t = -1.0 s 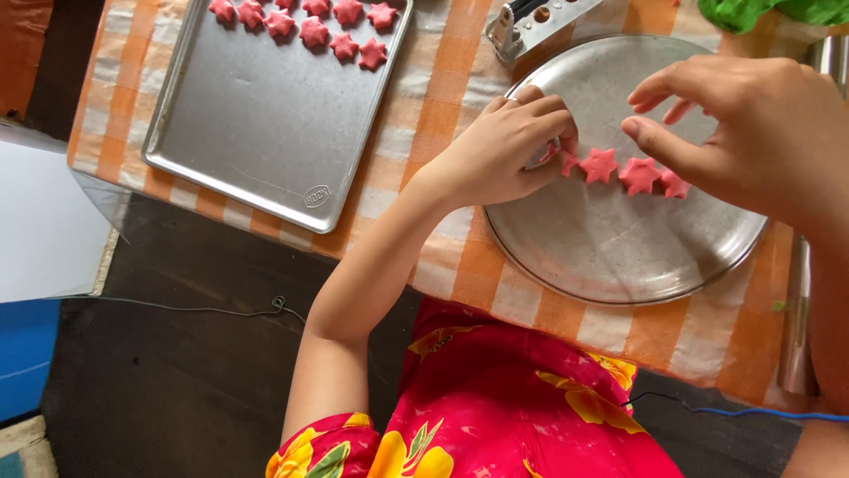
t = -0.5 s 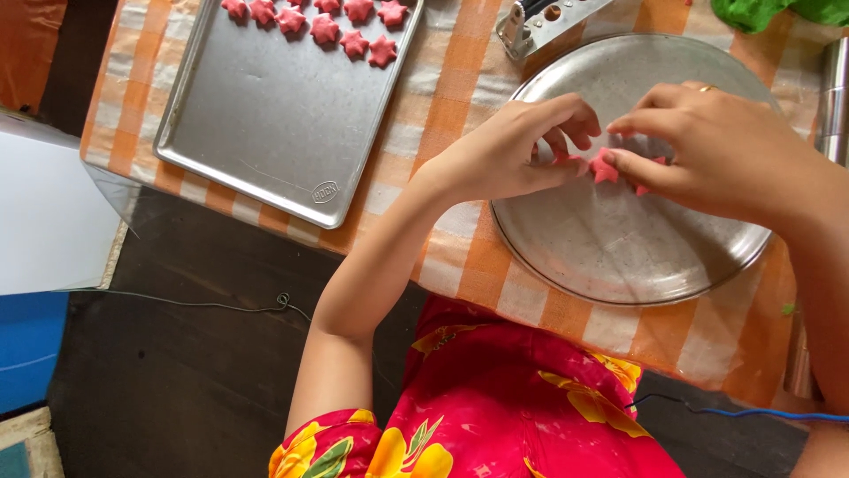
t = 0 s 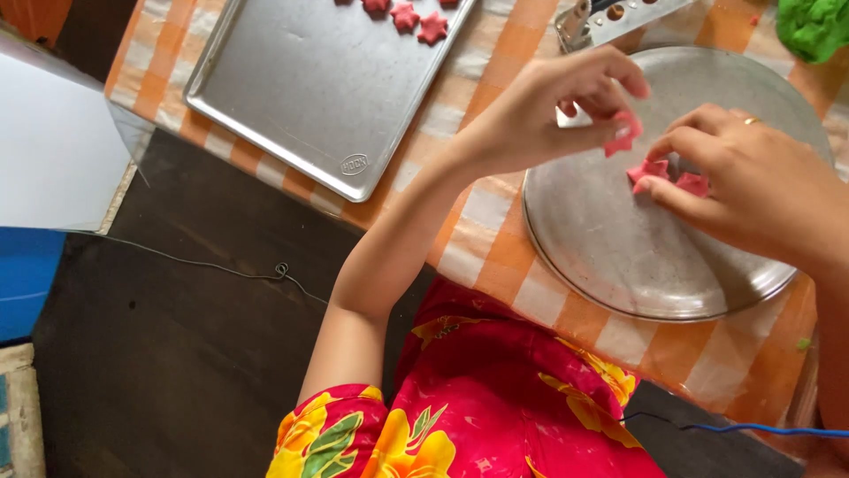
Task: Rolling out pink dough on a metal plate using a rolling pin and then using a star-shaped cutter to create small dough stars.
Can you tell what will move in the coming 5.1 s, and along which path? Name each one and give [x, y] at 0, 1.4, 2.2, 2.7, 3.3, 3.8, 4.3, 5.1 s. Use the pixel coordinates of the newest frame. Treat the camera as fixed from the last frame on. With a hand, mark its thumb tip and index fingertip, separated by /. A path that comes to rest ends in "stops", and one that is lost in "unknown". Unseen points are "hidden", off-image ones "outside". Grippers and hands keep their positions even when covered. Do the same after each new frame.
pink dough star: [621, 131] [416, 62] stops
pink dough star: [649, 175] [639, 185] [630, 182] [470, 44] [386, 43] stops
pink dough star: [727, 197] [727, 197] [727, 197] [727, 197] [727, 197] [727, 197] [727, 197] [752, 194]
left hand: [635, 135]/[640, 102] [415, 52]/[421, 46] [612, 222]/[628, 142] [479, 68]/[484, 52] [392, 49]/[388, 54] [393, 42]/[385, 45] [465, 38]/[463, 26] [702, 186]/[698, 169]
right hand: [644, 187]/[655, 173] [639, 197]/[646, 178] [643, 197]/[638, 176] [640, 182]/[636, 160] [632, 187]/[628, 165] [639, 185]/[635, 162] [719, 197]/[733, 143] [724, 208]/[724, 200]

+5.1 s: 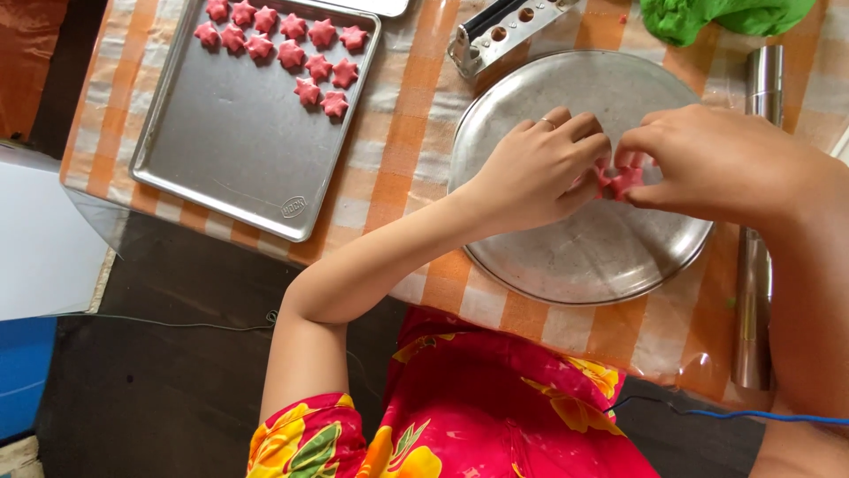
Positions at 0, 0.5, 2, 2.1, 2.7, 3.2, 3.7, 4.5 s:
pink dough star: [601, 177] [584, 182] [275, 88] stops
pink dough star: [627, 179] [624, 186] [607, 171] [580, 180] [495, 205] [240, 62] [244, 79] [250, 79]
left hand: [600, 176]/[594, 162] [598, 198]/[595, 175] [281, 58]/[267, 42] [357, 92]/[345, 69] [495, 221]/[503, 192] [246, 63]/[228, 53] [249, 76]/[249, 80] [240, 68]/[240, 72]
right hand: [629, 192]/[631, 184] [633, 211]/[620, 183] [606, 185]/[612, 170] [578, 195]/[580, 173] [522, 226]/[527, 184] [548, 194]/[560, 164] [559, 187]/[575, 154] [627, 150]/[642, 105]

